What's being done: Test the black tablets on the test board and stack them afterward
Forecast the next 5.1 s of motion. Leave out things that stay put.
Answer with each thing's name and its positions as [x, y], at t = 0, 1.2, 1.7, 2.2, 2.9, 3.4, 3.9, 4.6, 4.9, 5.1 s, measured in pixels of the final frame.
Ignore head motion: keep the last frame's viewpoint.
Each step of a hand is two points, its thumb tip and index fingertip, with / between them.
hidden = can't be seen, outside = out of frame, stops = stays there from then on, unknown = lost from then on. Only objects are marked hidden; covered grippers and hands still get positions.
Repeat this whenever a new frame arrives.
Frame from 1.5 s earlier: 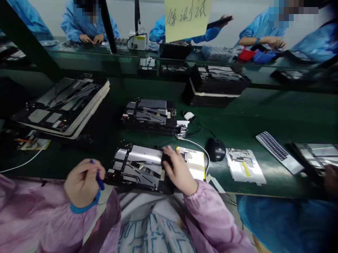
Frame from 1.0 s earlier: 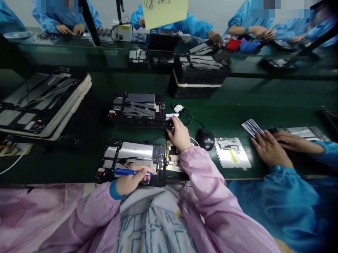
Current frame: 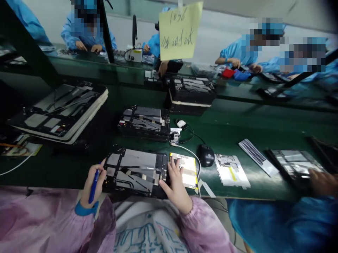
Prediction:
black tablet: [136, 173] hidden [121, 89] [121, 89] hidden hidden hidden hidden hidden hidden
blue pen: [94, 186] [81, 160] stops
stack of black tablets: [191, 95] [191, 95] [191, 95] [179, 79] [170, 84] [146, 105] [146, 108] stops
black tablet: hidden hidden hidden hidden hidden hidden [143, 92] [145, 94] [149, 99] [156, 114]
left hand: [106, 170]/[103, 172] [110, 154]/[112, 152] [148, 79]/[148, 91] [149, 76]/[157, 89] [126, 71]/[135, 84] [88, 96]/[111, 99] [126, 215]/[130, 207] [130, 199]/[133, 195] [114, 206]/[112, 200] [125, 219]/[126, 206]

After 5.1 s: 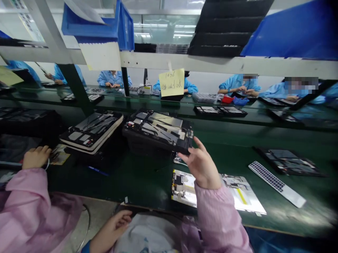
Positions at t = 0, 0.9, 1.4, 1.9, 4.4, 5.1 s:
black tablet: [158, 131] [132, 191] [147, 184] [147, 184] [144, 192] [144, 179]
left hand: [130, 225]/[131, 216] [118, 180]/[111, 171] [125, 176]/[123, 171] [129, 172]/[122, 170] unknown
right hand: [190, 148]/[195, 136] [171, 185]/[172, 175] [166, 190]/[172, 171] [159, 182]/[161, 171] [178, 166]/[171, 170] [181, 171]/[181, 173]

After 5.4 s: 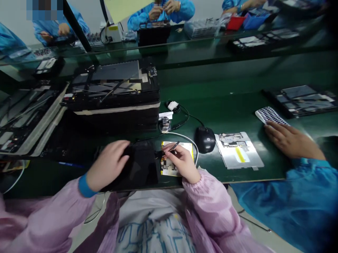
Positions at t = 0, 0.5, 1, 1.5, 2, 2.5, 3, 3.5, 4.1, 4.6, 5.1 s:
left hand: [127, 155]/[129, 145] [161, 144]/[158, 151] [157, 150]/[154, 154] [160, 151]/[160, 155] [159, 149]/[157, 153] [159, 150]/[158, 154] [159, 151]/[158, 155] [160, 150]/[159, 156] [167, 150]/[167, 151] [159, 156]/[155, 161] [161, 154]/[157, 160]
right hand: [165, 152]/[164, 152] [172, 160]/[170, 163] [174, 158]/[168, 154] [163, 163]/[163, 157] [164, 167]/[163, 164] [164, 167]/[163, 163] [164, 167]/[162, 162] [165, 167]/[162, 161] [167, 163]/[164, 161] [175, 159]/[174, 164] [172, 164]/[168, 158]

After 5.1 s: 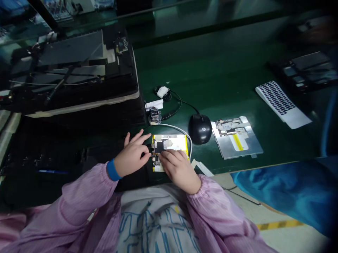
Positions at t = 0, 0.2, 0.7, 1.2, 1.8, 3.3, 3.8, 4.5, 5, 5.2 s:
black tablet: [119, 169] [119, 169] [119, 169] [119, 169] [119, 169] [95, 182] [88, 186] [72, 199] stops
left hand: [149, 153]/[145, 160] [149, 153]/[146, 159] [149, 152]/[147, 159] [148, 153]/[145, 159] [148, 154]/[146, 160] [64, 169]/[66, 160] [66, 164]/[73, 153] [66, 174]/[77, 156] stops
right hand: [162, 163]/[158, 156] [162, 163]/[157, 156] [162, 163]/[157, 157] [162, 164]/[156, 157] [162, 164]/[156, 157] [158, 158]/[164, 144] [115, 220]/[101, 205] [102, 211]/[99, 174] [103, 203]/[89, 199] [101, 211]/[88, 198]

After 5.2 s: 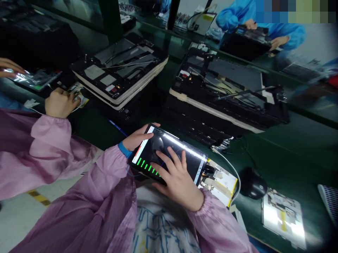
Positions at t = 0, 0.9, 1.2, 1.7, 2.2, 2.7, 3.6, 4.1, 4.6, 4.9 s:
clear protective film: hidden [157, 158] [220, 217] [252, 235] [184, 181] [200, 181] [232, 185] [232, 184] [207, 180] [183, 175]
left hand: [155, 135]/[160, 126] [147, 121]/[156, 130] [149, 120]/[161, 129] [154, 126]/[162, 127] [150, 123]/[163, 127] [147, 121]/[165, 127] [150, 129]/[165, 127] [158, 139]/[163, 127] [157, 132]/[163, 127] [156, 129]/[163, 126]
right hand: [155, 181]/[153, 164] [161, 168]/[160, 172] [239, 218]/[236, 219] [320, 205]/[327, 208] [175, 244]/[179, 193] [212, 221]/[211, 191] [330, 167]/[306, 160] [304, 169]/[282, 159] [237, 211]/[227, 188] [169, 235]/[160, 196]

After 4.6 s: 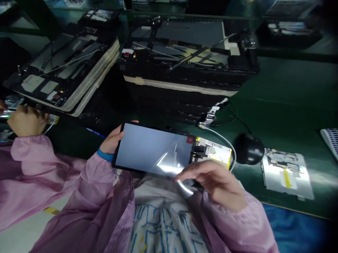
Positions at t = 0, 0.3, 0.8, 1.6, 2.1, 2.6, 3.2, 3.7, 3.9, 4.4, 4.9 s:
black tablet: [154, 151] [154, 151] [154, 151] [152, 153] [153, 154] [152, 155] [153, 152] [152, 150] [150, 150] [149, 147] [145, 146]
white USB cable: [227, 141] [227, 141] [227, 141] [227, 141] [227, 141] [227, 141] [227, 141] [228, 139] [219, 134] [233, 177] [243, 153]
clear protective film: [177, 169] [159, 169] [152, 177] [152, 154] hidden hidden hidden hidden hidden hidden hidden
left hand: [126, 131]/[137, 122] [124, 128]/[137, 121] [120, 131]/[136, 121] [103, 130]/[134, 122] [106, 127]/[137, 122] [110, 126]/[138, 123] [111, 125]/[138, 123] [114, 127]/[134, 118] [108, 125]/[130, 117] [103, 116]/[131, 113] [100, 117]/[126, 112]
right hand: [210, 194]/[195, 172] [148, 235]/[134, 198] outside/[113, 221] [151, 168]/[146, 159] [188, 172]/[201, 144] [160, 180]/[150, 172] [158, 182]/[152, 173] [211, 131]/[211, 129] [214, 132]/[208, 127] [229, 208]/[213, 191] [213, 158]/[215, 167]

